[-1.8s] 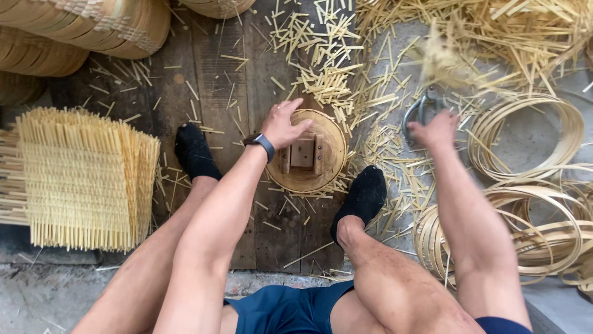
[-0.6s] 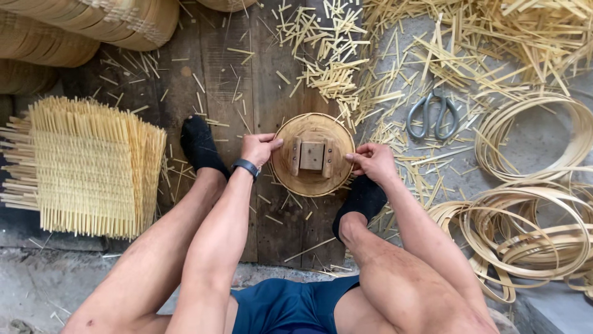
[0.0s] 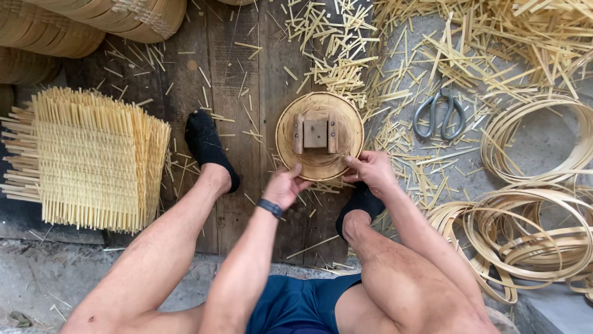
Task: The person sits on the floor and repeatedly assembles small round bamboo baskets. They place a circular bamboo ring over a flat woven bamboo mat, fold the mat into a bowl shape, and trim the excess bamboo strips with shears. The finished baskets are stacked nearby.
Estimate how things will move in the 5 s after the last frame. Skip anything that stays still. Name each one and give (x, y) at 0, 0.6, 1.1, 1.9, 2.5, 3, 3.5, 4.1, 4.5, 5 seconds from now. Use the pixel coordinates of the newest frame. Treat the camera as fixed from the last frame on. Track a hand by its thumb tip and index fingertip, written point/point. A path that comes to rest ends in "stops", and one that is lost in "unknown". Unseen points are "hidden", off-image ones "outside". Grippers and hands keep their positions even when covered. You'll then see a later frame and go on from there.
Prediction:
round wooden mold with handle: (319, 135) (311, 128) (349, 124) (424, 127) (425, 126) (425, 121) (423, 126) (316, 128) (326, 123) (326, 123)
small round bamboo basket: (320, 137) (308, 128) (341, 106) (293, 113) outside outside outside outside outside outside
left hand: (298, 164)/(301, 161) (284, 148)/(281, 154) (315, 125)/(314, 108) (312, 111)/(304, 101) (279, 54)/(285, 49) outside outside (275, 115)/(276, 109) outside outside
right hand: (348, 157)/(346, 160) (344, 144)/(366, 124) (350, 122)/(346, 113) (403, 136)/(436, 116) (402, 138)/(436, 116) (404, 133)/(439, 109) (406, 136)/(438, 114) (353, 129)/(347, 124) (397, 96)/(398, 64) outside

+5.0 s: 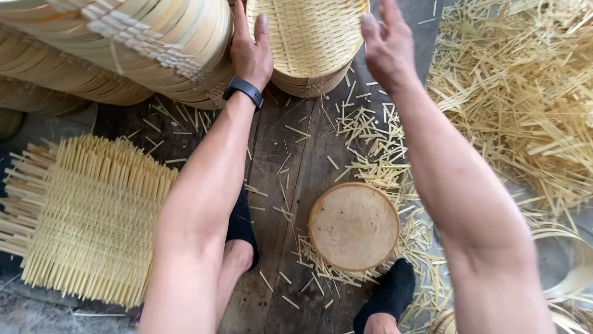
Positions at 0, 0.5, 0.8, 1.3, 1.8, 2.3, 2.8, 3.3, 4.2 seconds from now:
woven bamboo mat: (93, 223) (93, 223) (93, 223) (93, 223) (113, 227) (244, 291) (352, 243) (351, 233) (362, 235)
bunch of bamboo rings: (554, 264) (554, 264) (554, 264) (554, 264) (554, 264) (554, 264) (554, 264) (554, 264) (565, 239)
left hand: (262, 15)/outside (245, 25)/(247, 17) (245, 31)/(232, 2) (250, 137)/(225, 104) (172, 231)/(149, 220) (265, 291)/(271, 291) (310, 241)/(288, 218) (308, 230)/(302, 218) (272, 203)/(255, 187)
right hand: (363, 14)/outside (357, 21)/(353, 20) (352, 25)/(356, 6) (419, 164)/(421, 130) (441, 310)/(433, 297) (421, 281)/(403, 273) (389, 253)/(390, 240) (395, 249)/(397, 239) (505, 261)/(504, 259)

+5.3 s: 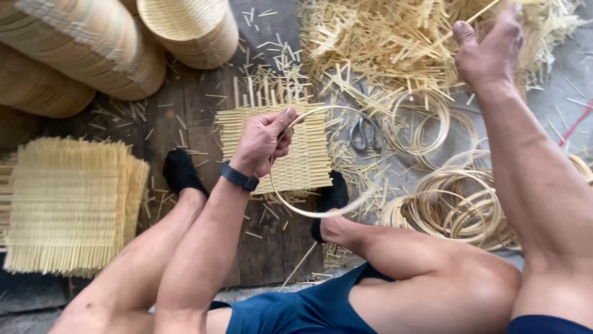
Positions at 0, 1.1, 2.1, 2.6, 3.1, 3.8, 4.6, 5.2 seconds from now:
woven bamboo mat: (276, 148) (276, 148) (276, 148) (276, 148) (276, 148) (276, 148) (276, 148) (270, 134)
single bamboo ring: (324, 161) (287, 97) (288, 149) (271, 130) (268, 140) (272, 143) (273, 145) (270, 138)
left hand: (291, 113)/(301, 125) (212, 101)/(236, 106) (239, 115)/(234, 136) (216, 129)/(225, 127) (232, 147)/(227, 139) (237, 149)/(233, 145) (237, 152)/(232, 149) (262, 104)/(260, 101)
right hand: (453, 26)/(493, 11) (371, 66)/(342, 89) (331, 100)/(345, 124) (311, 119)/(313, 114) (305, 131)/(305, 126) (308, 132)/(309, 128) (308, 137)/(310, 131) (254, 174)/(243, 147)

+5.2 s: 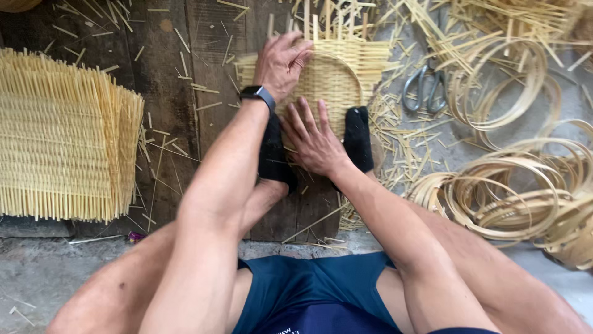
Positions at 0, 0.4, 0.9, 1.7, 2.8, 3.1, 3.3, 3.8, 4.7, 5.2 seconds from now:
metal shears: (430, 72) (430, 72) (430, 72) (430, 72) (430, 72) (430, 72) (430, 72) (430, 72) (415, 100) (449, 116)
round wooden mold with handle: hidden hidden hidden hidden hidden hidden hidden (325, 114) (325, 97) (317, 99)
woven bamboo mat: (317, 97) (317, 95) (320, 93) (309, 97) (306, 109) (314, 114) (319, 117) (326, 118) (329, 97) (319, 100)
single bamboo ring: (315, 100) (315, 99) (315, 99) (308, 99) (305, 110) (313, 114) (318, 117) (320, 111) (325, 98) (316, 101)
left hand: (315, 51)/(313, 42) (310, 47)/(311, 47) (311, 46)/(312, 42) (306, 40)/(295, 56) (263, 81)/(262, 87) (273, 87)/(260, 82) (317, 84)/(301, 52) (300, 153)/(313, 143) (337, 121)/(311, 69) (331, 123)/(321, 67)
right hand: (287, 146)/(280, 110) (292, 136)/(283, 112) (305, 115)/(298, 97) (336, 46)/(335, 73) (268, 58)/(291, 63) (287, 46)/(304, 31) (398, 73)/(408, 59) (404, 132)/(407, 130) (402, 127)/(427, 111) (413, 136)/(410, 137)

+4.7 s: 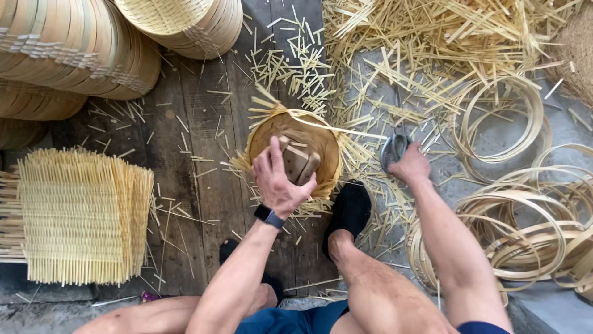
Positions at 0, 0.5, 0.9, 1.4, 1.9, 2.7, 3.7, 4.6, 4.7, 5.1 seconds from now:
metal shears: (398, 139) (405, 161) (355, 161) (391, 162) (367, 180) (359, 148) (356, 144) (353, 140) (351, 142) (350, 147)
left hand: (311, 173)/(274, 135) (310, 173)/(290, 129) (309, 176)/(292, 130) (318, 173)/(283, 134) (317, 173)/(287, 133) (310, 188)/(311, 143) (322, 173)/(302, 141) (314, 184)/(314, 151) (319, 182)/(297, 144) (310, 178)/(287, 136)
right hand: (394, 164)/(418, 146) (382, 180)/(383, 180) (342, 172)/(346, 184) (359, 174)/(362, 174) (357, 186)/(374, 187) (372, 154)/(380, 148) (374, 148)/(380, 144) (371, 151)/(377, 145) (372, 158)/(376, 151) (356, 162)/(378, 148)

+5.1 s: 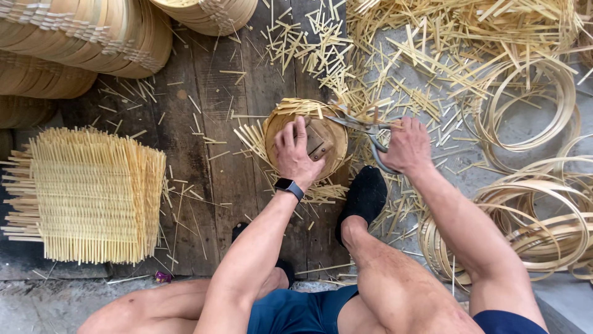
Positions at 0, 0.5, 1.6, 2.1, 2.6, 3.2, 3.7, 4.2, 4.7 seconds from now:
metal shears: (366, 129) (367, 133) (357, 122) (373, 119) (378, 142) (364, 135) (362, 127) (357, 121) (354, 120)
left hand: (323, 160)/(301, 116) (334, 159)/(305, 117) (331, 169)/(322, 124) (328, 167)/(324, 124) (335, 157)/(308, 119) (335, 157)/(309, 119) (333, 168)/(323, 125) (322, 178)/(336, 137) (338, 152)/(312, 117)
right hand: (372, 145)/(395, 130) (379, 148)/(384, 144) (373, 135)/(388, 123) (383, 133)/(394, 129) (376, 140)/(376, 148) (368, 154)/(391, 142) (376, 143)/(395, 130) (372, 138)/(393, 123) (370, 137)/(388, 122)

